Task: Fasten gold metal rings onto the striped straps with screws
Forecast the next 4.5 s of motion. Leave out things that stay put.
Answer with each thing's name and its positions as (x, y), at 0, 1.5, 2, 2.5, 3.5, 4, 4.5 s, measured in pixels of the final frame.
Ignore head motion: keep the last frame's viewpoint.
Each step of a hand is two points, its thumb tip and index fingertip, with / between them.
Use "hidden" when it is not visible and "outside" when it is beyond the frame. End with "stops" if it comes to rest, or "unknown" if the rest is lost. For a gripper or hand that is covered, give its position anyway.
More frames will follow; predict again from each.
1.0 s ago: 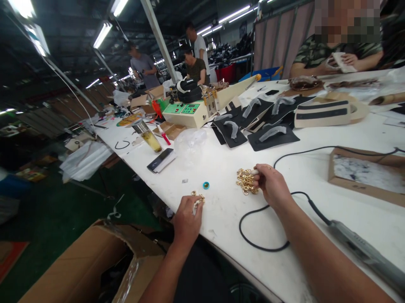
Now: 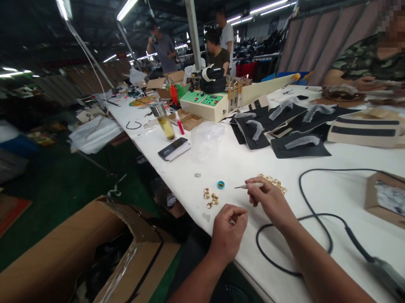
small white-handled screwdriver: (251, 185) (251, 189) (255, 201) (254, 202) (282, 188) (301, 183) (296, 184)
gold metal ring: hidden (234, 206) (235, 206) (236, 206) (218, 207) hidden hidden
left hand: (245, 215)/(249, 215) (234, 207)/(231, 206) (235, 208)/(232, 206) (235, 207)/(233, 206) (219, 211)/(219, 210) (250, 201)/(254, 194) (263, 196)/(266, 191)
right hand: (247, 182)/(246, 183) (250, 187)/(251, 186) (253, 197)/(253, 201) (251, 197)/(253, 202) (286, 179)/(285, 188) (306, 175)/(300, 182) (303, 176)/(297, 184)

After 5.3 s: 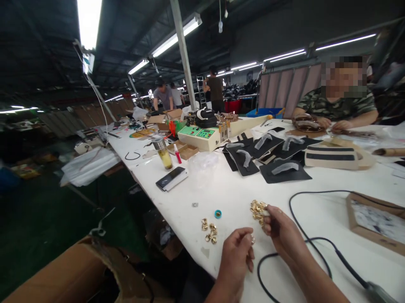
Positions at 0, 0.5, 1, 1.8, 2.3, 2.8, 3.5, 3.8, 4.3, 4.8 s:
small white-handled screwdriver: (266, 213) (229, 211) (229, 213) (260, 218) (267, 237) (264, 236) (275, 236) (277, 232) (294, 223) (305, 220)
gold metal ring: (252, 239) (248, 249) (244, 247) (246, 240) (247, 239) (247, 239) (242, 240) (205, 231) (210, 221) hidden
left hand: (251, 231)/(252, 230) (249, 251)/(250, 243) (245, 252)/(249, 244) (245, 241)/(245, 235) (247, 239)/(243, 233) (247, 239)/(244, 233) (240, 241)/(238, 238) (206, 232)/(206, 228) (212, 225)/(213, 218) (257, 213)/(260, 209)
right hand: (267, 204)/(266, 211) (224, 211)/(227, 210) (224, 210)/(228, 212) (260, 217)/(261, 215) (265, 233)/(265, 235) (261, 233)/(262, 236) (275, 226)/(275, 235) (278, 222)/(278, 232) (300, 212)/(296, 222) (310, 209)/(305, 219)

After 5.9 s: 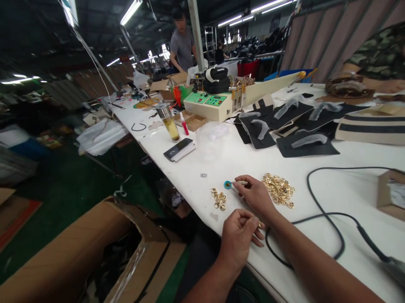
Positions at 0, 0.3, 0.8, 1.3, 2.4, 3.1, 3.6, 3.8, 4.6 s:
small white-handled screwdriver: (240, 183) (239, 185) (240, 183) (270, 198) (273, 211) (274, 211) (274, 212) (274, 212) (322, 196)
gold metal ring: (259, 225) (257, 222) (250, 214) (247, 211) (250, 210) (251, 209) (252, 210) (251, 213) hidden
left hand: (261, 217)/(254, 220) (256, 212)/(256, 214) (249, 211)/(248, 208) (248, 212)/(244, 207) (251, 213)/(246, 209) (252, 213)/(247, 209) (254, 214)/(247, 209) (252, 213)/(247, 210) (236, 209)/(237, 202)
right hand: (233, 183)/(235, 182) (233, 184)/(235, 185) (235, 182)/(239, 183) (272, 200)/(270, 194) (270, 207)/(271, 209) (271, 207)/(273, 210) (270, 208)/(271, 212) (273, 207)/(274, 213) (330, 191)/(324, 195)

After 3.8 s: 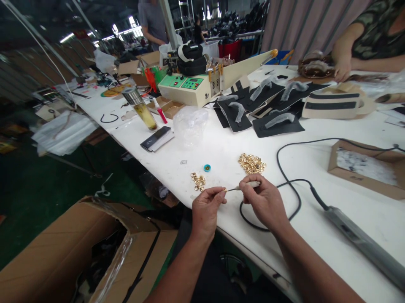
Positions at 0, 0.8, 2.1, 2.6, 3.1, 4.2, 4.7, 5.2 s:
small white-handled screwdriver: (243, 187) (282, 167) (282, 165) (276, 166) (247, 179) (253, 180) (250, 184) (251, 185)
gold metal ring: hidden hidden (249, 174) (248, 178) (233, 187) (236, 188) (236, 190) (230, 191)
left hand: (224, 191)/(221, 189) (211, 190)/(212, 183) (252, 175)/(249, 174) (250, 179)/(249, 178) (238, 189)/(236, 184) (238, 191)/(239, 189) (237, 193)/(241, 190) (231, 193)/(233, 194)
right hand: (241, 183)/(243, 187) (287, 161)/(284, 166) (287, 161)/(281, 165) (279, 161)/(275, 166) (247, 176)/(247, 176) (250, 175)/(250, 182) (246, 179)/(248, 185) (249, 181)/(246, 185)

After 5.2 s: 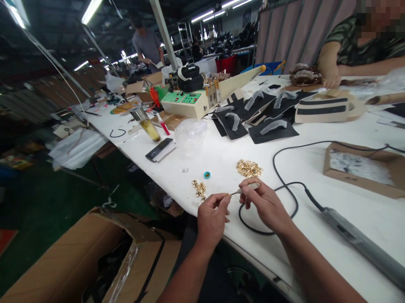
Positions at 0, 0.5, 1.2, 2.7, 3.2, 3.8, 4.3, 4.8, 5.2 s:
small white-handled screwdriver: (245, 189) (259, 183) (288, 169) hidden hidden (219, 171) (213, 176) stops
gold metal ring: (228, 196) (195, 192) hidden hidden hidden hidden hidden hidden hidden
left hand: (228, 198)/(230, 199) (196, 193)/(197, 194) (242, 179)/(246, 172) unknown
right hand: (243, 185)/(241, 189) (261, 173)/(256, 183) (295, 161)/(285, 168) unknown

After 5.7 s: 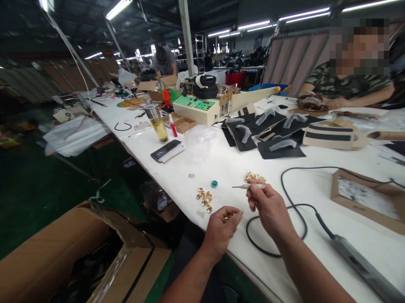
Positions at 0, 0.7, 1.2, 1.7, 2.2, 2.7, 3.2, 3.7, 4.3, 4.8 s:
small white-handled screwdriver: (249, 187) (263, 206) (262, 206) (263, 207) (270, 208) (283, 205) (285, 203) (272, 204) stops
gold metal ring: (240, 213) (244, 212) (244, 212) (245, 214) (218, 208) hidden hidden hidden hidden hidden
gold metal ring: (225, 220) (230, 220) (229, 220) (230, 221) (211, 212) (230, 212) (254, 213) (247, 213) (248, 213) (247, 208)
left hand: (242, 214)/(239, 215) (246, 215)/(243, 214) (246, 215)/(243, 214) (246, 215)/(244, 215) (217, 209)/(218, 210) (250, 223)/(243, 211) (263, 216)/(257, 210) (255, 213)/(249, 210) (254, 212)/(249, 212) (252, 210)/(247, 210)
right hand: (251, 186)/(248, 183) (264, 202)/(262, 206) (263, 202)/(261, 207) (263, 202)/(261, 209) (269, 199)/(266, 208) (288, 195)/(283, 203) (288, 193)/(284, 199) (274, 194)/(272, 199) (272, 194)/(270, 199) (271, 195)/(269, 200)

